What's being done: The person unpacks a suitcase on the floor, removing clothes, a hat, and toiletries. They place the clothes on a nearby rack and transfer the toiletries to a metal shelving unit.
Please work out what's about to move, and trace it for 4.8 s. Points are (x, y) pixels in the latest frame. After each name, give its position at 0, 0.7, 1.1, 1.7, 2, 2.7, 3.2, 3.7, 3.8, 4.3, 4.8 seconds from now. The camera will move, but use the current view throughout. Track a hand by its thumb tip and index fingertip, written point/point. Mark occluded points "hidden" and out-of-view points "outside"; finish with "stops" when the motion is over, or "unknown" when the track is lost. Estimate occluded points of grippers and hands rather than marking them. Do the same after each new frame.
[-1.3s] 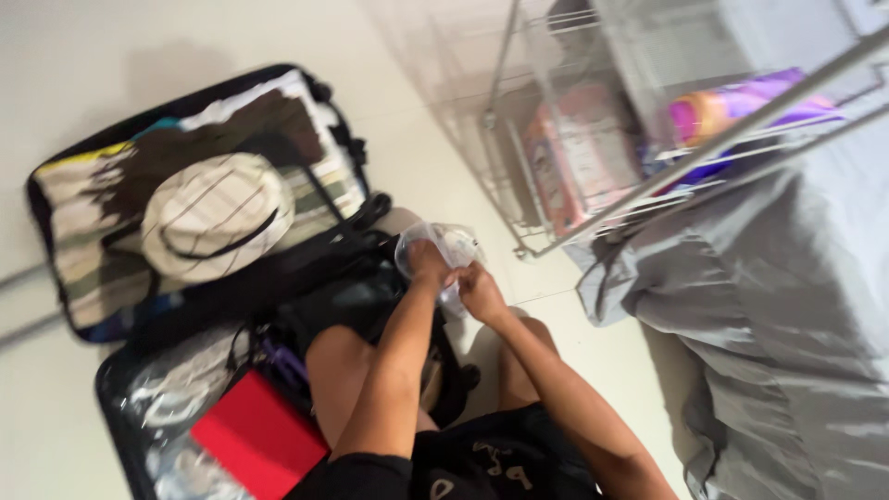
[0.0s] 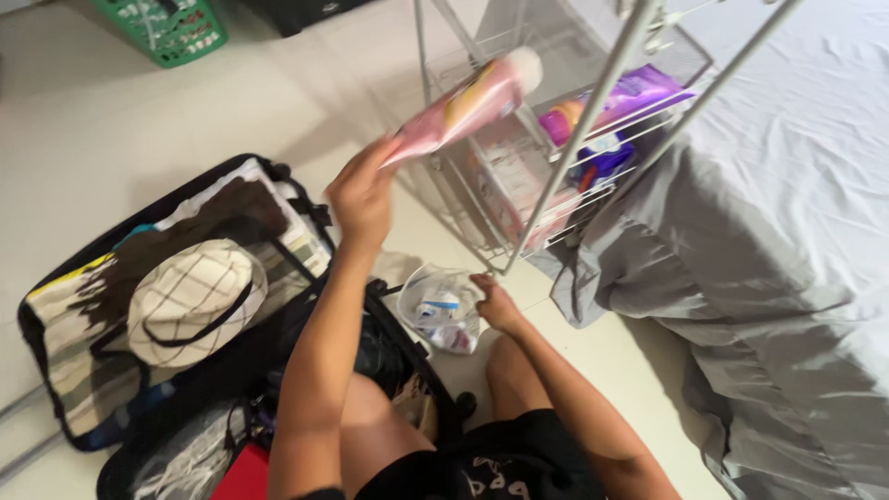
pink lotion tube: (461, 108) (522, 92) (546, 86) (552, 96) (582, 88) (582, 75) (583, 84) (562, 78) stops
clear plastic toiletry bag: (442, 308) (442, 314) (442, 312) (442, 311) (452, 309) (468, 316) (463, 315) (449, 316) (441, 313) stops
left hand: (392, 161)/(391, 140) (570, 31)/(565, 30) (540, 70)/(554, 37) (576, 88)/(561, 71) (596, 88)/(578, 64) (595, 67)/(575, 43) (622, 32)/(601, 6) (523, 91)/(502, 64) (458, 136)/(451, 130) (433, 317)/(432, 305) (436, 312)/(434, 310)
right hand: (484, 307)/(473, 276) (470, 311)/(458, 282) (469, 313)/(456, 283) (469, 315)/(457, 284) (469, 321)/(454, 289) (472, 325)/(455, 291) (468, 321)/(453, 289) (461, 309)/(460, 274) (466, 316)/(467, 278) (471, 330)/(464, 285) (476, 335)/(463, 292)

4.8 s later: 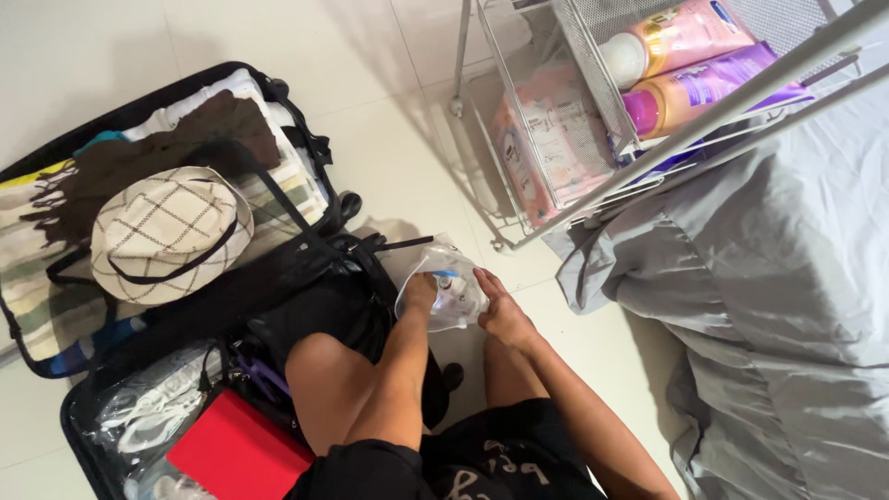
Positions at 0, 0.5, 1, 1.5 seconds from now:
white bottle with blue cap: (442, 294) (442, 272) outside outside
left hand: (438, 278)/(436, 275) (428, 282)/(429, 255) outside outside
right hand: (485, 320)/(477, 270) (490, 303)/(491, 257) (481, 303)/(483, 256) (480, 308)/(480, 262)

